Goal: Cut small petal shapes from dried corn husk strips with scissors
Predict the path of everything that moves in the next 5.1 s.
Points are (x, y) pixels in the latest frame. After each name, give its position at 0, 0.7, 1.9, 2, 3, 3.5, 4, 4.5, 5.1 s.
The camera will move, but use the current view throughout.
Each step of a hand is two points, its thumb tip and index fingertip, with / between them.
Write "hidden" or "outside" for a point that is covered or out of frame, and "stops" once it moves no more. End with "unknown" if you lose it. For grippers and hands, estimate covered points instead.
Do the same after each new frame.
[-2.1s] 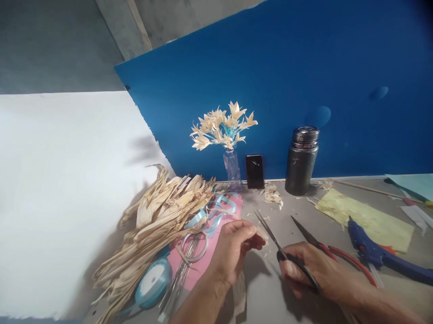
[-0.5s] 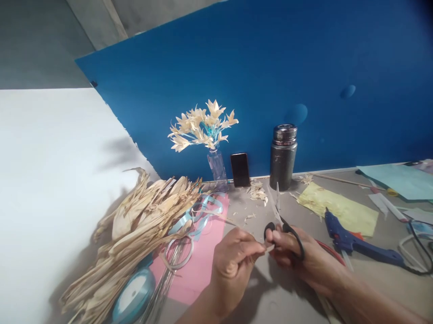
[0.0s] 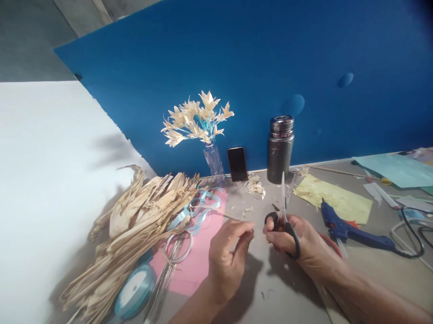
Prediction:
black-handled scissors: (283, 217) (277, 217) (278, 215) (277, 218) (253, 243) (255, 244) (266, 228) (280, 218) (282, 216)
small corn husk petal: (253, 232) (261, 240) (261, 236) (262, 236) (241, 222) (242, 222) (248, 225) (261, 242) (265, 244)
left hand: (250, 235)/(258, 226) (262, 238)/(258, 244) (261, 232)/(258, 240) (263, 235)/(258, 242) (247, 226)/(242, 234) (247, 227)/(242, 235) (250, 230)/(247, 235) (256, 235)/(259, 242) (269, 250)/(259, 254)
right hand: (265, 234)/(268, 232) (261, 238)/(266, 236) (265, 233)/(269, 231) (265, 235)/(267, 233) (244, 258)/(266, 277) (244, 260)/(268, 281) (254, 237)/(264, 256) (264, 236)/(266, 231) (267, 233)/(271, 238)

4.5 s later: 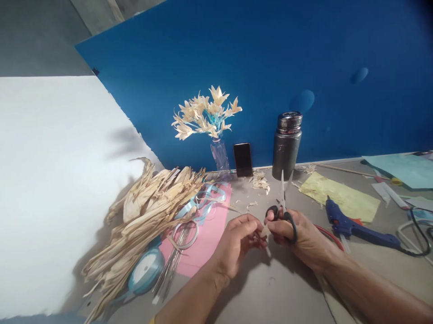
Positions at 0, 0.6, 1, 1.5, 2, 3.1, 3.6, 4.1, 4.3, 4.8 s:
black-handled scissors: (283, 211) (286, 208) (284, 212) (285, 213) (286, 210) (294, 193) (280, 203) (268, 225) (262, 234) (260, 235)
long corn husk strip: hidden hidden hidden hidden hidden (229, 259) (239, 220) (221, 203) (231, 219) (236, 224)
left hand: (260, 224)/(262, 232) (273, 238)/(262, 242) (274, 241)/(261, 245) (273, 239)/(263, 241) (269, 231)/(266, 237) (233, 220)/(230, 222) (233, 214)/(225, 211) (218, 215)/(212, 214) (227, 229)/(222, 218) (230, 234)/(227, 223)
right hand: (268, 227)/(269, 222) (271, 223)/(274, 228) (269, 234)/(271, 229) (266, 235)/(270, 229) (265, 230)/(270, 227) (279, 203)/(281, 206) (269, 215)/(275, 220) (263, 237)/(271, 240) (259, 250)/(273, 254) (255, 250)/(273, 262)

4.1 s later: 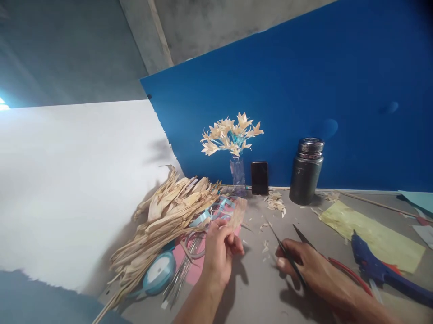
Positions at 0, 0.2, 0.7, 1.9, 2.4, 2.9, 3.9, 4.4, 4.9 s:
black-handled scissors: (283, 248) (275, 258) (274, 258) (289, 238) (295, 234) (296, 232) (300, 229) (285, 239) (283, 249)
long corn husk strip: (237, 217) (246, 235) (250, 241) (246, 288) stops
short corn husk piece: hidden hidden hidden (260, 239) (280, 246) (275, 247) (275, 248) (264, 234) (256, 229)
left hand: (234, 228)/(227, 226) (241, 244)/(236, 232) (243, 250)/(241, 238) (255, 242)/(258, 249) (287, 257)/(279, 257) (285, 260)/(280, 261) (279, 254)/(278, 256) (269, 239)/(270, 241) (259, 232)/(259, 234)
right hand: (276, 260)/(285, 266) (272, 274)/(287, 282) (268, 273)/(287, 291) (276, 247)/(289, 257) (283, 250)/(289, 252) (284, 245)/(286, 256) (286, 242)/(291, 252) (275, 249)/(278, 261) unknown

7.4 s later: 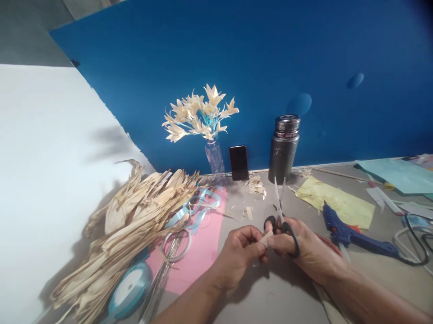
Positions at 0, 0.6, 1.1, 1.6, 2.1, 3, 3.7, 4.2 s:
black-handled scissors: (281, 220) (279, 217) (271, 223) (255, 242) (256, 242) (256, 244) (281, 222) (259, 251)
short corn husk piece: (267, 238) (262, 238) (254, 229) (244, 220) (244, 221) (243, 224) (259, 242) (236, 226)
left hand: (270, 245)/(263, 250) (272, 247)/(262, 250) (260, 236)/(253, 238) (249, 225)/(244, 229) (250, 227)/(244, 230) (245, 227)/(239, 232) (261, 241)/(253, 245) (233, 222)/(230, 228)
right hand: (266, 242)/(270, 243) (262, 239)/(265, 237) (263, 231)/(264, 246) (249, 256)/(264, 280) (248, 255)/(266, 277) (247, 260)/(269, 279) (261, 237)/(266, 237) (255, 266)/(269, 291)

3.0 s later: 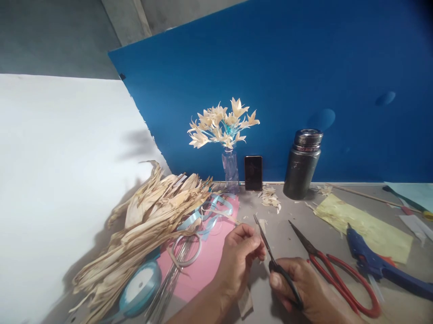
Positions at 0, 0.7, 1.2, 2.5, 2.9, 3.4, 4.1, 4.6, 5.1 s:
black-handled scissors: (273, 259) (301, 239) (276, 266) (276, 270) (276, 264) (297, 242) (274, 257) (273, 261) (274, 262)
short corn husk piece: (259, 235) (276, 257) (253, 236) (251, 233) (256, 235) (271, 250) (259, 235) stops
left hand: (262, 238)/(255, 243) (279, 256)/(270, 259) (250, 232)/(246, 238) (252, 230)/(246, 236) (253, 229)/(247, 235) (269, 243)/(263, 252) (262, 241)/(258, 249) (264, 241)/(258, 248) (262, 245)/(259, 249)
right hand: (264, 274)/(287, 301) (279, 252)/(283, 252) (274, 282)/(287, 314) (270, 295)/(302, 316) (272, 279)/(300, 311) (277, 259)/(279, 254) (264, 276)/(290, 287) (263, 277)/(289, 303) (263, 281)/(292, 305)

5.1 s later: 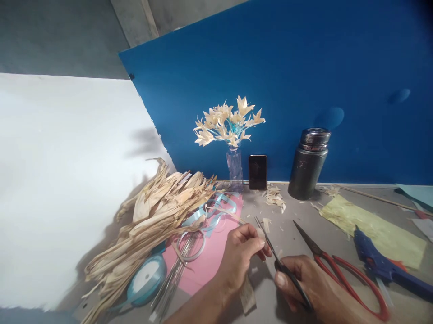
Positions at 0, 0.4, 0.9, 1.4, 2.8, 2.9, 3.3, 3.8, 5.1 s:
black-handled scissors: (277, 260) (280, 257) (298, 243) (291, 241) (279, 256) (281, 255) (296, 241) (300, 241) (327, 214)
short corn husk piece: (260, 234) (262, 234) (277, 263) (268, 242) (257, 234) (259, 236) (272, 252) (278, 254) (273, 204)
left hand: (266, 242)/(263, 246) (265, 244)/(260, 245) (280, 262)/(271, 262) (268, 243)/(265, 245) (260, 239)/(256, 241) (262, 240)/(258, 243) (271, 249)/(266, 250) (282, 251)/(275, 259) (272, 205)/(269, 206)
right hand: (267, 277)/(295, 303) (268, 270)/(295, 299) (279, 258)/(284, 259) (275, 253)/(282, 267) (271, 276)/(288, 293) (272, 275)/(289, 289) (277, 263)/(280, 261) (278, 261)/(282, 258) (306, 220)/(305, 227)

